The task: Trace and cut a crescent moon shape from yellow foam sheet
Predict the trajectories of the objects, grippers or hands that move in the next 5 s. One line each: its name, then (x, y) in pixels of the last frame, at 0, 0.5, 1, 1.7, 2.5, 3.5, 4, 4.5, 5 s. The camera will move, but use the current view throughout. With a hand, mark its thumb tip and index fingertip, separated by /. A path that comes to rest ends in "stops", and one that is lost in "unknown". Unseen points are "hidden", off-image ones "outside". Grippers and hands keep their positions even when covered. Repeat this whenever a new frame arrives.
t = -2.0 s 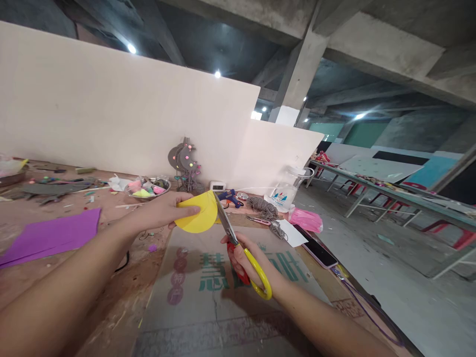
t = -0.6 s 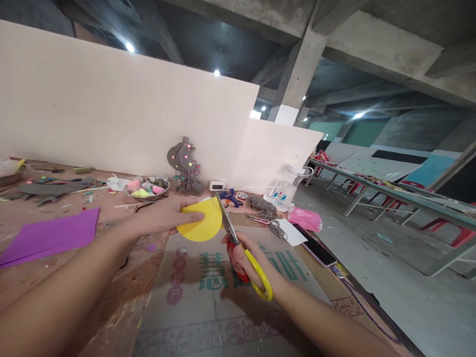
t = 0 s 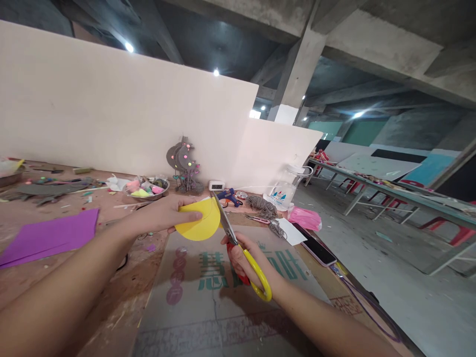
scissors with yellow and red handles: (237, 249) (237, 248) (236, 248) (237, 249) (237, 248) (245, 234) (267, 218) (253, 225) (270, 212)
yellow foam crescent piece: (202, 220) (200, 219) (196, 219) (196, 219) (197, 229) (212, 244) (238, 233) (235, 247) (247, 219)
left hand: (204, 215)/(205, 211) (201, 216)/(200, 215) (197, 216)/(194, 211) (195, 211)/(192, 209) (195, 224)/(200, 220) (211, 228)/(217, 209) (229, 244)/(225, 239) (231, 233)/(223, 235) (206, 254)/(207, 240)
right hand: (232, 246)/(224, 246) (232, 247)/(224, 247) (230, 248)/(225, 249) (232, 247)/(223, 249) (232, 249)/(224, 247) (236, 234)/(233, 226) (250, 221)/(253, 210) (241, 233)/(239, 217) (254, 217)/(255, 205)

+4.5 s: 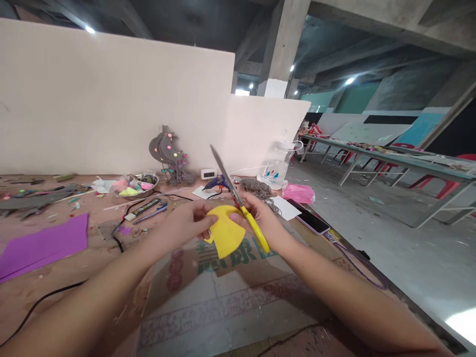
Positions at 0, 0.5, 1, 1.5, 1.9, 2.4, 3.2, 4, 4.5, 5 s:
scissors with yellow and red handles: (242, 206) (259, 191) (257, 190) (266, 186) (262, 179) (251, 183) (227, 211) stops
yellow foam crescent piece: (226, 230) (237, 202) (238, 201) (247, 193) (241, 187) (208, 174) (195, 168) stops
thin yellow foam scrap: (209, 238) (211, 237) (211, 238) (268, 241) hidden hidden hidden hidden hidden hidden
left hand: (220, 217)/(214, 220) (202, 240)/(203, 227) (201, 235)/(206, 226) (244, 225)/(248, 225) (256, 205)/(253, 217) (199, 167)/(195, 184) (191, 166)/(193, 167) stops
right hand: (228, 216)/(228, 201) (243, 198)/(244, 186) (244, 197)/(247, 188) (253, 189)/(257, 181) (249, 184)/(250, 174) (242, 186)/(235, 179) (223, 213)/(216, 214) stops

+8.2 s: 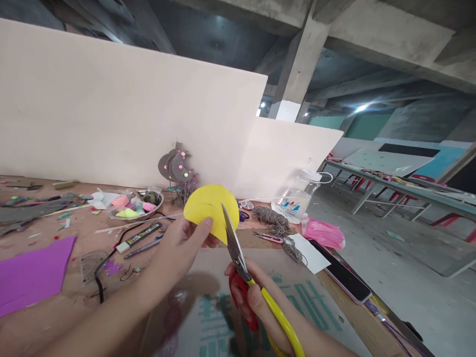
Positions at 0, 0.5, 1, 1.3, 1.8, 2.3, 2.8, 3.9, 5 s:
yellow foam crescent piece: (212, 209) (222, 219) (222, 219) (222, 219) (220, 220) (219, 220) (217, 220) (215, 218) (228, 232)
left hand: (215, 217)/(216, 225) (222, 227)/(224, 238) (221, 227)/(222, 237) (221, 228)/(224, 239) (220, 227)/(221, 237) (218, 228)/(218, 244) (215, 227)/(215, 245) (211, 224)/(211, 241) (221, 243)/(219, 262)

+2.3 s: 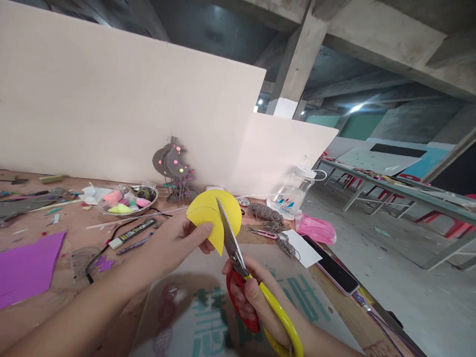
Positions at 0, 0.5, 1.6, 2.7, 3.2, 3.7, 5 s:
yellow foam crescent piece: (215, 215) (213, 216) (211, 214) (223, 228) (222, 228) (221, 228) (219, 225)
left hand: (213, 223)/(214, 239) (211, 223)/(210, 240) (207, 219)/(207, 236) (217, 238)/(215, 257) (213, 236)/(212, 254) (209, 234)/(207, 249) (206, 232)/(204, 245)

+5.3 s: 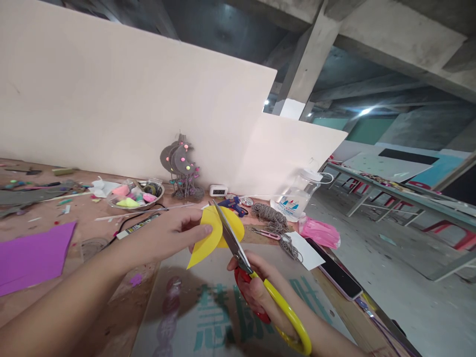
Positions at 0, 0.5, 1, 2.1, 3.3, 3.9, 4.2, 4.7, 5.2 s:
scissors with yellow and red handles: (251, 273) (252, 273) (250, 272) (249, 276) (249, 278) (247, 276) (253, 249) (250, 258) (251, 256)
yellow foam crescent piece: (225, 222) (224, 221) (224, 221) (226, 236) (223, 237) (218, 237) (201, 232) (217, 237) (196, 236)
leaf-shaped yellow foam offcut: hidden hidden hidden (203, 262) (196, 263) (193, 262) (180, 245) (206, 262) (99, 251)
left hand: (212, 227)/(209, 240) (212, 226)/(213, 233) (211, 224)/(208, 236) (211, 239)/(203, 254) (209, 241)/(201, 253) (205, 242)/(186, 255) (193, 232)/(174, 241) (217, 248)/(207, 253) (124, 235)/(126, 228)
right hand: (252, 280)/(231, 273) (253, 281)/(230, 272) (254, 284)/(230, 271) (257, 292)/(229, 273) (250, 294)/(230, 279) (246, 295)/(229, 281) (240, 255)/(244, 247) (243, 254)/(239, 244) (226, 266)/(222, 265)

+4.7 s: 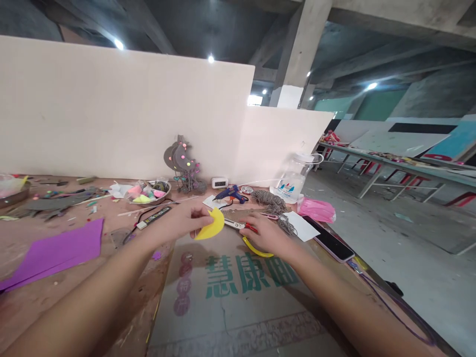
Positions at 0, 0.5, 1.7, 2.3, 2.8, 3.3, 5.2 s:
scissors with yellow and red handles: (248, 232) (248, 231) (248, 231) (248, 231) (248, 231) (243, 228) (155, 240)
yellow foam crescent piece: (218, 217) (201, 219) (213, 213) (226, 242) (215, 246) (217, 243) (209, 274)
leaf-shaped yellow foam offcut: (207, 231) (126, 233) (92, 244) stops
left hand: (216, 221)/(209, 228) (144, 220)/(144, 217) (212, 227)/(210, 219) (208, 227)/(209, 233) (200, 224)/(206, 223) (216, 245)/(216, 232) (221, 246)/(223, 235)
right hand: (242, 230)/(239, 223) (228, 240)/(226, 241) (229, 233)/(227, 231) (232, 232)/(235, 241) (226, 240)/(223, 237) (237, 233)/(237, 223) (213, 238)/(208, 229)

